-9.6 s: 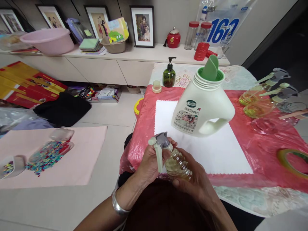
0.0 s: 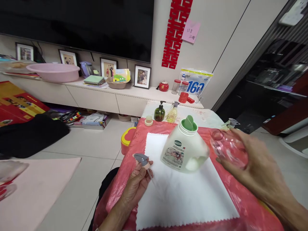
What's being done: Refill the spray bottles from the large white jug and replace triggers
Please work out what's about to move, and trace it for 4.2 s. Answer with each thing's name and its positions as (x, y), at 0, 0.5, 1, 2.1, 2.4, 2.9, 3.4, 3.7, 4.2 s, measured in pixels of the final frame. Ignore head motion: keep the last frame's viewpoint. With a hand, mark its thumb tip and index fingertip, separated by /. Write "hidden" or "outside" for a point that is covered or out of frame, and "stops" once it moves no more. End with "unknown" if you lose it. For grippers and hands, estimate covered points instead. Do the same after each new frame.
clear pink spray bottle: (229, 148) (215, 126) (214, 123) (217, 116) (216, 116) (214, 114) (212, 111) (212, 111) (220, 124)
right hand: (223, 152)/(230, 130) (216, 132)/(216, 112) (223, 128)/(214, 109) (231, 122)/(218, 105) (235, 123)/(218, 104) (230, 118)/(213, 104) (221, 113)/(206, 107) (221, 111)/(206, 107) (223, 129)/(223, 110)

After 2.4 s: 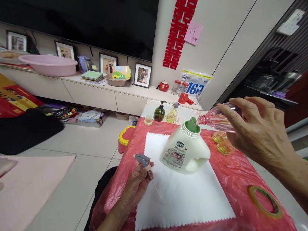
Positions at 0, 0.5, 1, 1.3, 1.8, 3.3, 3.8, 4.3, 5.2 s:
clear pink spray bottle: (219, 119) (218, 117) (217, 114) (217, 114) (223, 128) (171, 207) (172, 208) (171, 214) (170, 215)
gray and pink spray trigger: (143, 160) (143, 160) (143, 161) (143, 161) (143, 162) (150, 177) (154, 177) (156, 177) (158, 175)
left hand: (146, 169)/(148, 161) (147, 169)/(148, 162) (147, 169)/(148, 162) (147, 169)/(148, 162) (147, 170)/(148, 162) (158, 192)/(156, 175) (161, 194)/(161, 180) (163, 192)/(165, 180) (163, 193)/(163, 183)
right hand: (237, 126)/(222, 107) (233, 122)/(218, 108) (225, 117)/(211, 110) (226, 115)/(211, 110) (226, 132)/(227, 114) (167, 221)/(177, 186) (167, 221)/(177, 187) (167, 227)/(173, 188) (166, 228)/(172, 189)

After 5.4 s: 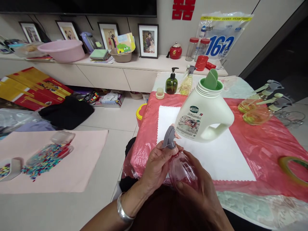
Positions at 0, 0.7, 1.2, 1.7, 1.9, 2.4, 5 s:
clear pink spray bottle: (182, 171) (182, 171) (181, 172) (181, 172) (181, 174) (180, 171) (171, 92)
gray and pink spray trigger: (169, 138) (171, 137) (171, 138) (170, 138) (170, 137) (169, 137) (174, 75)
left hand: (175, 149)/(176, 147) (176, 150)/(176, 149) (178, 150)/(175, 146) (177, 151)/(174, 144) (175, 151)/(174, 146) (178, 151)/(173, 144) (167, 115)/(169, 109)
right hand: (179, 179)/(184, 151) (178, 180)/(184, 153) (178, 181)/(181, 152) (178, 181)/(181, 153) (181, 183)/(177, 153) (177, 178)/(182, 152) unknown

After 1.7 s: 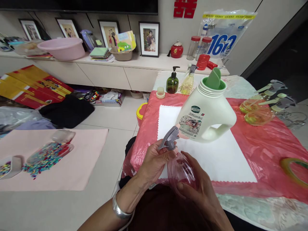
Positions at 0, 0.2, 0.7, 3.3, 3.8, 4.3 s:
clear pink spray bottle: (181, 172) (181, 174) (180, 171) (172, 91) stops
gray and pink spray trigger: (170, 138) (171, 138) (170, 138) (175, 74) stops
left hand: (178, 151)/(174, 145) (176, 152)/(175, 147) (179, 152)/(174, 145) (168, 115)/(170, 108) (163, 127)/(165, 124) (162, 128)/(165, 124)

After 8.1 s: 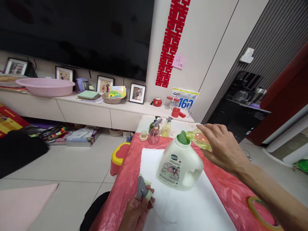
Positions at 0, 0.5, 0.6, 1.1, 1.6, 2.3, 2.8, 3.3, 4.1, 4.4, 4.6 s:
clear yellow spray bottle: (201, 138) (198, 134) (198, 133) (200, 129) (204, 126) (203, 128) (219, 184) (195, 212) (175, 230) outside outside
gray and pale green spray trigger: (143, 189) (143, 189) (143, 189) (143, 189) (143, 189) (143, 189) (140, 183) (136, 185) (150, 200) stops
left hand: (149, 196)/(147, 187) (148, 197)/(147, 187) (148, 197)/(146, 187) (148, 197)/(146, 188) (148, 198)/(147, 188) (148, 197)/(147, 187) (146, 186)/(143, 182) (143, 189)/(141, 184) (161, 217)/(158, 201) (163, 222)/(160, 205) (162, 219)/(158, 202)
right hand: (208, 144)/(199, 127) (211, 139)/(197, 125) (211, 139)/(197, 124) (215, 133)/(198, 122) (216, 128)/(198, 119) (203, 131)/(191, 128) (216, 187)/(211, 161) (205, 226)/(191, 197) outside/(176, 207) outside/(175, 208) outside/(174, 209)

